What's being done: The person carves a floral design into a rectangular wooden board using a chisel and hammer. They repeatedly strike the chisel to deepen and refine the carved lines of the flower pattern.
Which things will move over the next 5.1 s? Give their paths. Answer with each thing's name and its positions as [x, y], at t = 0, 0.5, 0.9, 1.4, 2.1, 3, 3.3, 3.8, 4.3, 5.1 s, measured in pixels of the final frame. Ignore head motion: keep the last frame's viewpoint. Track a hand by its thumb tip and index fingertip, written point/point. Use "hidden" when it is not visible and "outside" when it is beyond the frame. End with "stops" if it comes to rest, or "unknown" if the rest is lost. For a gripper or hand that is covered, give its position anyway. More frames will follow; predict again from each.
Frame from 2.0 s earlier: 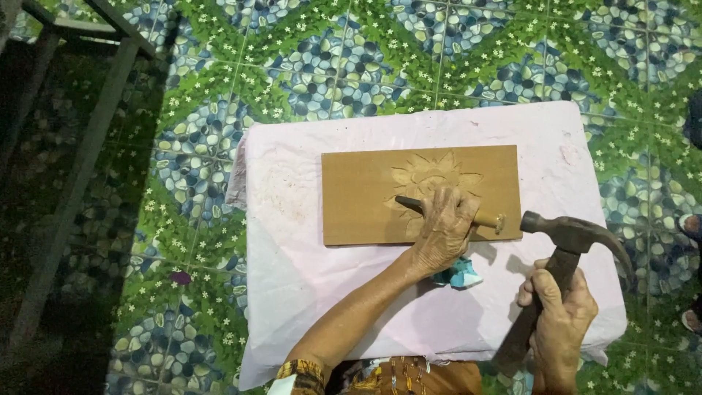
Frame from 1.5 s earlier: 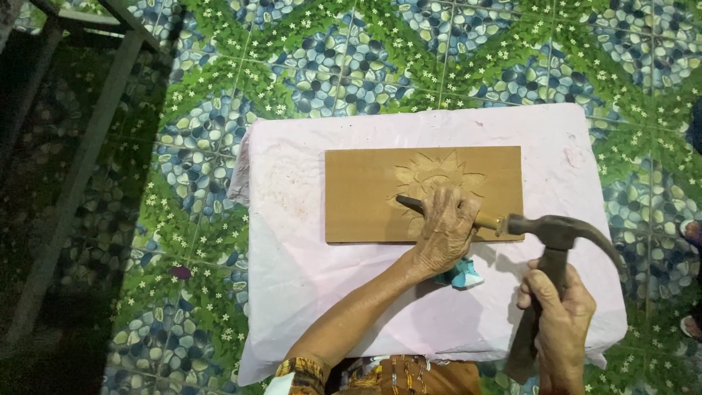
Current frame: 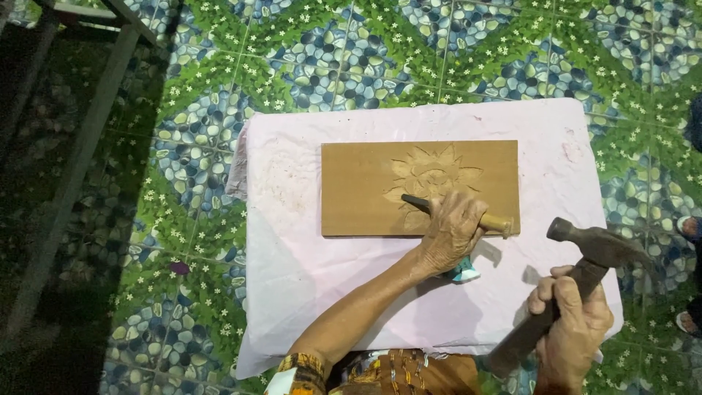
wooden-handled chisel: [456, 213] [451, 211] [456, 214] [448, 211] [446, 212] [435, 215] [405, 224] [292, 242] [293, 260] [348, 162]
claw hammer: [569, 289] [542, 284] [559, 286] [535, 291] [541, 289] [529, 299] [548, 291] [503, 270] [501, 285] [495, 280]
carved wooden board: [420, 188] [420, 188] [420, 188] [420, 188] [420, 188] [420, 188] [420, 188] [404, 195] [400, 206] [410, 197]
left hand: [477, 222]/[482, 215] [468, 216]/[475, 216] [480, 223]/[481, 216] [469, 216]/[472, 217] [483, 223]/[469, 219] [462, 222]/[460, 222] [455, 232]/[440, 231] [324, 239]/[309, 215] [312, 259]/[301, 228] [330, 152]/[342, 140]
right hand: [563, 275]/[556, 275] [532, 272]/[524, 263] [549, 275]/[548, 273] [521, 278]/[524, 276] [529, 278]/[528, 274] [517, 288]/[515, 283] [538, 270]/[541, 257] [498, 239]/[504, 240] [490, 258]/[500, 255] [502, 258]/[477, 250]

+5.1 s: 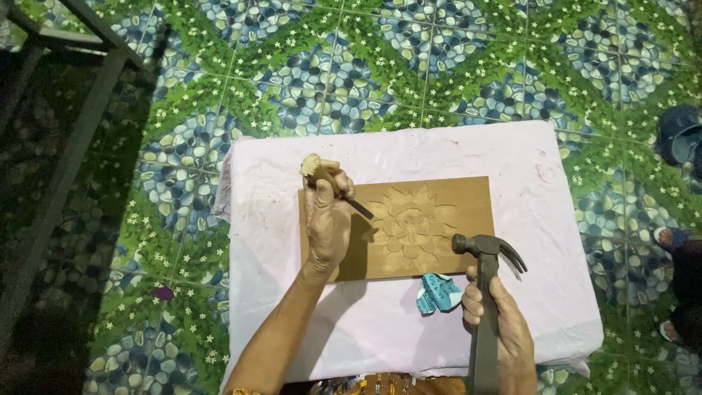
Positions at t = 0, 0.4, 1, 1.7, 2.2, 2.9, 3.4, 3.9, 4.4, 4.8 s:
wooden-handled chisel: [340, 191] [367, 180] [432, 226] [437, 230] [438, 231] [430, 227] [429, 226] [434, 231] [432, 231] [427, 232]
claw hammer: [487, 302] [487, 301] [532, 309] [524, 321] [512, 325] [511, 319] [505, 318] [521, 318] [523, 317] [506, 318]
left hand: [323, 182]/[335, 169] [363, 183]/[365, 164] [469, 249]/[463, 233] [471, 251]/[456, 245] [455, 240]/[456, 244] [431, 235]/[445, 242] [440, 236]/[447, 240] [453, 246]/[454, 243] [443, 244]/[450, 245] [441, 245]/[446, 245]
right hand: [493, 280]/[468, 272] [497, 280]/[470, 269] [546, 305]/[523, 281] [535, 321]/[511, 302] [495, 319]/[497, 310] [498, 306]/[495, 304] [493, 307]/[489, 305] [506, 309]/[506, 306] [507, 308]/[509, 304] [491, 308]/[491, 308]

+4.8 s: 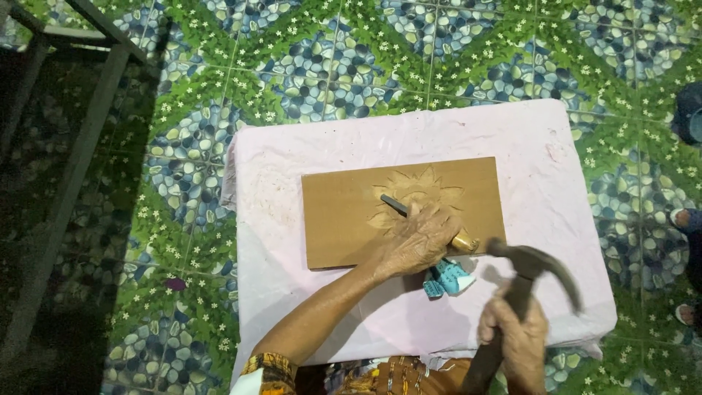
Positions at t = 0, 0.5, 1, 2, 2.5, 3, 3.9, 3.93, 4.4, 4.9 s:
wooden-handled chisel: [429, 223] [421, 218] [420, 218] [403, 230] [401, 229] [409, 244] [410, 243] [409, 241] [404, 238] [403, 233]
claw hammer: [511, 308] [498, 309] [512, 311] [470, 308] [468, 321] [467, 318] [462, 338] [457, 335] [456, 331] [448, 324]
left hand: [443, 236]/[448, 235] [459, 251]/[448, 233] [439, 243]/[439, 231] [426, 254]/[420, 253] [413, 263]/[425, 249] [439, 272]/[443, 256] [441, 258]/[428, 264] [442, 258]/[428, 263] [434, 255]/[418, 260] [433, 254]/[417, 253]
right hand: [496, 299]/[495, 299] [480, 298]/[483, 297] [495, 298]/[499, 297] [451, 311]/[448, 304] [442, 316]/[441, 280] [451, 353]/[443, 326] [441, 336]/[471, 325] [439, 336]/[466, 324] [440, 335]/[446, 330] [431, 327]/[436, 320]

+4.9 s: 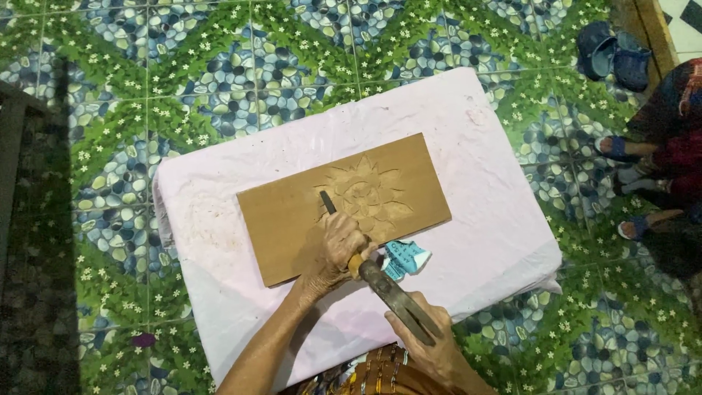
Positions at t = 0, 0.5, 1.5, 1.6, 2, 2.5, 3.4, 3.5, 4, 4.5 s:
wooden-handled chisel: [341, 232] [338, 230] [355, 224] [387, 224] [406, 205] [396, 191] [388, 188] [388, 188] [384, 191] [379, 192]
claw hammer: [404, 306] [399, 303] [435, 279] [434, 281] [428, 290] [451, 272] [458, 262] [463, 264] [455, 265] [461, 265]
left hand: [373, 244]/[360, 247] [369, 242]/[360, 245] [385, 241]/[381, 228] [407, 237]/[410, 234] [447, 228]/[435, 212] [443, 210]/[425, 193] [413, 195]/[415, 193] [409, 195]/[411, 196] [409, 195]/[409, 198] [402, 197]/[403, 200]
right hand: [389, 314]/[392, 307] [386, 311]/[389, 310] [429, 257]/[421, 248] [431, 253]/[426, 258] [433, 256]/[428, 253] [450, 249]/[446, 238] [450, 249]/[449, 243] [452, 252]/[450, 242] [444, 253]/[444, 247] [452, 254]/[451, 247]

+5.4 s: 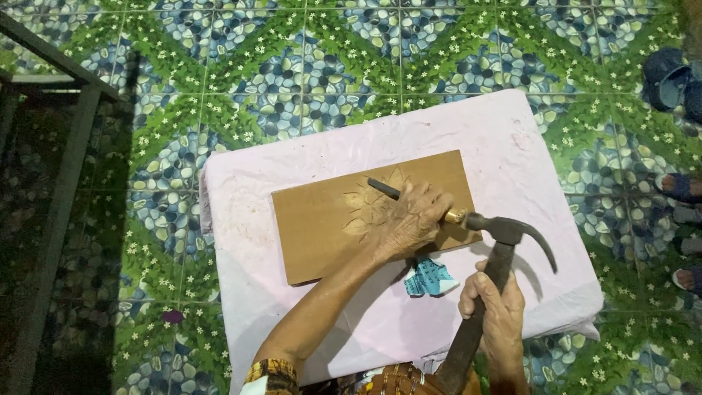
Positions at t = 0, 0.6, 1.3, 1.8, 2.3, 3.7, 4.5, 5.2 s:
wooden-handled chisel: [416, 201] [418, 201] [442, 216] [442, 209] [438, 204] [428, 191] [425, 186] [422, 187]
claw hammer: [487, 291] [494, 290] [517, 295] [525, 294] [524, 292] [535, 235] [533, 222] [533, 216]
left hand: [433, 210]/[445, 210] [441, 209]/[448, 210] [474, 231]/[470, 226] [483, 232]/[477, 213] [473, 215]/[469, 200] [462, 194]/[456, 179] [455, 184]/[451, 171] [451, 185]/[445, 177]
right hand: [480, 274]/[479, 266] [484, 275]/[483, 268] [505, 284]/[507, 276] [511, 281]/[515, 273] [509, 278]/[515, 270] [517, 209]/[513, 208] [506, 199]/[514, 200] [509, 192]/[512, 194]

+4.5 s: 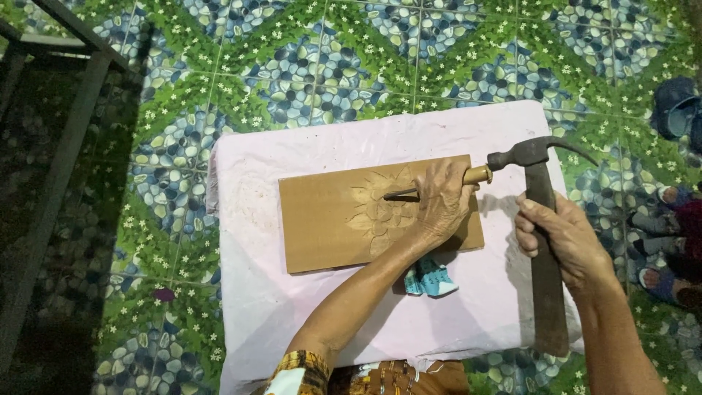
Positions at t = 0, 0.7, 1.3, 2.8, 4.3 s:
wooden-handled chisel: [438, 184] [434, 186] [431, 185] [462, 218] [454, 225]
claw hammer: [544, 228] [545, 222] [535, 227] [562, 280] [547, 319]
left hand: [468, 185]/[465, 173] [464, 186]/[458, 177] [466, 185]/[463, 168] [489, 231]/[487, 222] [478, 241]/[480, 224]
right hand: [519, 204]/[528, 206] [524, 196]/[527, 199] [514, 200]/[519, 205] [551, 277]/[547, 258] [530, 312]/[530, 306]

